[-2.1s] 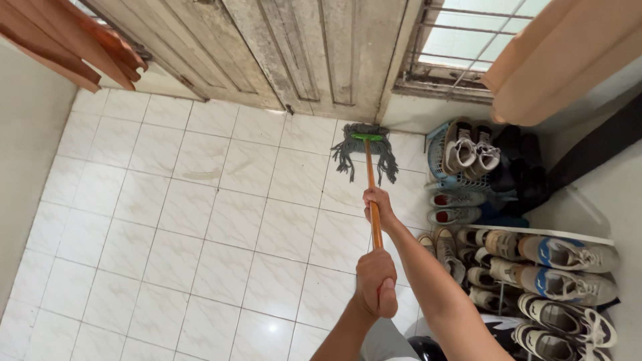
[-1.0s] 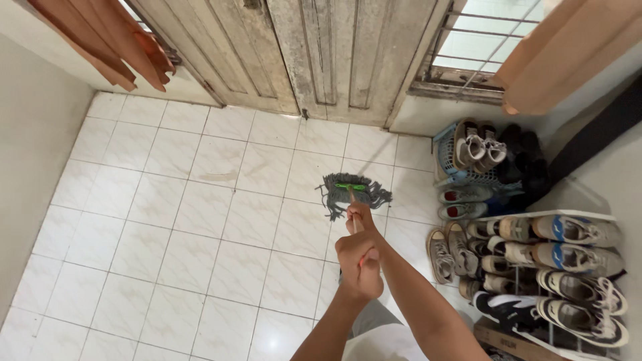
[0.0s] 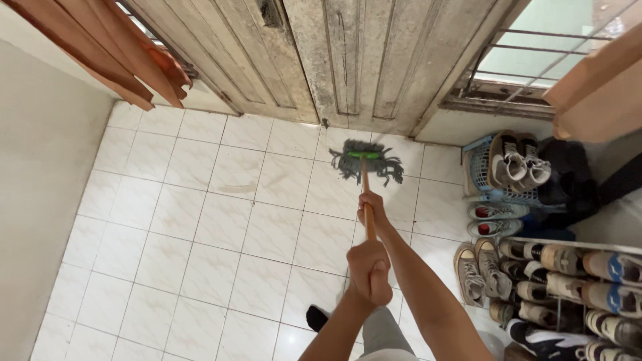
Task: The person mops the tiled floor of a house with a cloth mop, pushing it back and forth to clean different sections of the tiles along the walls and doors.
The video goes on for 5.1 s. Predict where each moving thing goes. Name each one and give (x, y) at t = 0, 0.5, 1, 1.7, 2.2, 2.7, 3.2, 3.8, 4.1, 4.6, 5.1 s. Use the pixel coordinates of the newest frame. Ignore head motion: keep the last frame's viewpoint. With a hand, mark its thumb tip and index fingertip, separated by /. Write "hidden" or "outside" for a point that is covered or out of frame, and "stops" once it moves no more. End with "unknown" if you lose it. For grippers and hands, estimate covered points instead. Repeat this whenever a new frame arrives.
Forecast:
cloth mop with orange handle: (364, 165) (378, 254) (370, 183) (343, 129) (342, 197) (331, 172) (316, 106) (362, 177) (329, 193) (340, 171) (353, 136)
left hand: (381, 264)/(377, 272) (403, 314)/(393, 322) (386, 272)/(377, 281) (344, 221)/(338, 230) (347, 226)/(343, 237) (344, 254)/(340, 262) (326, 202)/(324, 211) (336, 163)/(334, 179) (352, 210)/(347, 218) (342, 269)/(337, 275) (333, 254)/(328, 261)
right hand: (361, 205)/(361, 204) (382, 253)/(382, 259) (362, 212)/(362, 213) (340, 179)/(341, 180) (340, 206)/(346, 214) (335, 192)/(336, 195) (321, 155)/(323, 157) (341, 174)/(342, 176) (356, 200)/(359, 208) (339, 198)/(340, 200) (344, 182)/(346, 186)

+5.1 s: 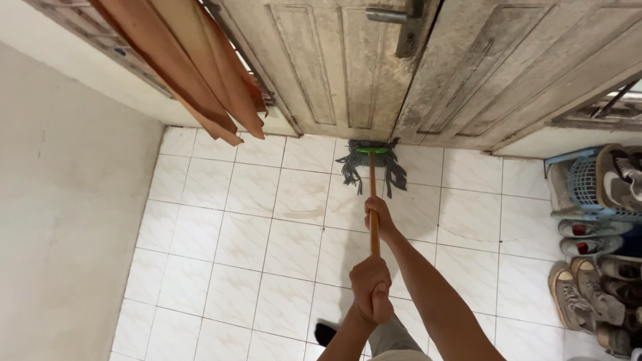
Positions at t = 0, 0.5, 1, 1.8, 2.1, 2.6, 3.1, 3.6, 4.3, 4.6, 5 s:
cloth mop with orange handle: (372, 164) (369, 206) (373, 224) (338, 177) (347, 199) (329, 213) (335, 184) (308, 152) (340, 217) (340, 225) (314, 208)
left hand: (386, 282)/(381, 289) (379, 228)/(378, 239) (401, 264)/(398, 268) (379, 280)/(376, 288) (395, 292)/(394, 295) (347, 234)/(344, 245) (338, 255)/(335, 258) (317, 243)/(315, 249) (358, 259)/(355, 271) (347, 254)/(349, 265) (313, 250)/(310, 260)
right hand: (367, 207)/(371, 210) (359, 218)/(366, 226) (374, 235)/(378, 240) (348, 207)/(345, 208) (353, 223)/(355, 225) (347, 226)/(350, 229) (341, 197)/(345, 203) (322, 182)/(322, 183) (347, 229)/(349, 230) (349, 228)/(351, 232) (322, 214)/(331, 219)

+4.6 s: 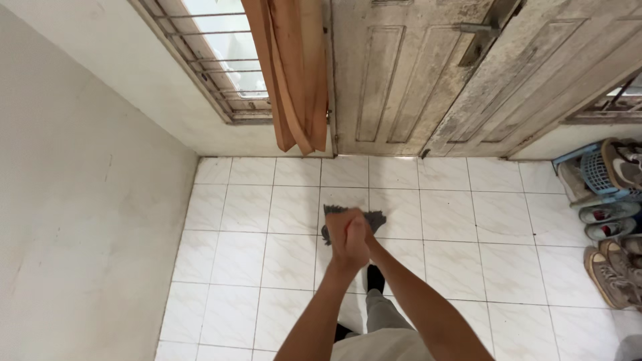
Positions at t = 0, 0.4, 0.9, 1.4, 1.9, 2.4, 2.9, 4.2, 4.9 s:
cloth mop with orange handle: (343, 212) (319, 193) (323, 165) (331, 178) (314, 217) (303, 193) (299, 151) (274, 180) (262, 152)
left hand: (360, 220)/(359, 233) (326, 216)/(321, 228) (320, 211)/(321, 224) (349, 259)/(345, 265) (353, 220)/(350, 234) (316, 240)/(317, 248) (305, 217)/(305, 225) (282, 249)/(284, 255) (259, 211)/(260, 219)
right hand: (346, 225)/(346, 229) (321, 208)/(329, 214) (318, 192)/(327, 201) (327, 212)/(335, 215) (326, 225)/(336, 231) (306, 211)/(317, 218) (297, 184)/(308, 190) (282, 211)/(293, 217) (269, 189)/(280, 193)

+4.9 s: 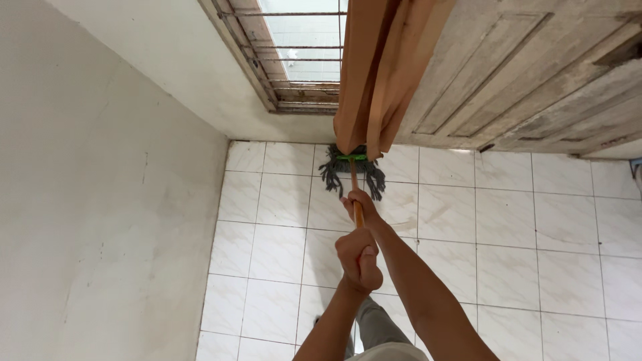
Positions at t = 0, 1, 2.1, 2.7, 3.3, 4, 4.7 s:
cloth mop with orange handle: (353, 168) (373, 210) (342, 186) (336, 190) (347, 203) (329, 194) (335, 186)
left hand: (371, 248)/(369, 255) (404, 274)/(404, 282) (371, 215)/(364, 226) (354, 215)/(353, 224) (390, 272)/(384, 279) (345, 207)/(344, 222) (360, 232)/(359, 240)
right hand: (343, 199)/(354, 205) (362, 223)/(369, 228) (346, 208)/(353, 207) (342, 204)/(350, 210) (345, 224)/(357, 228) (349, 202)/(350, 210) (340, 202)/(350, 204)

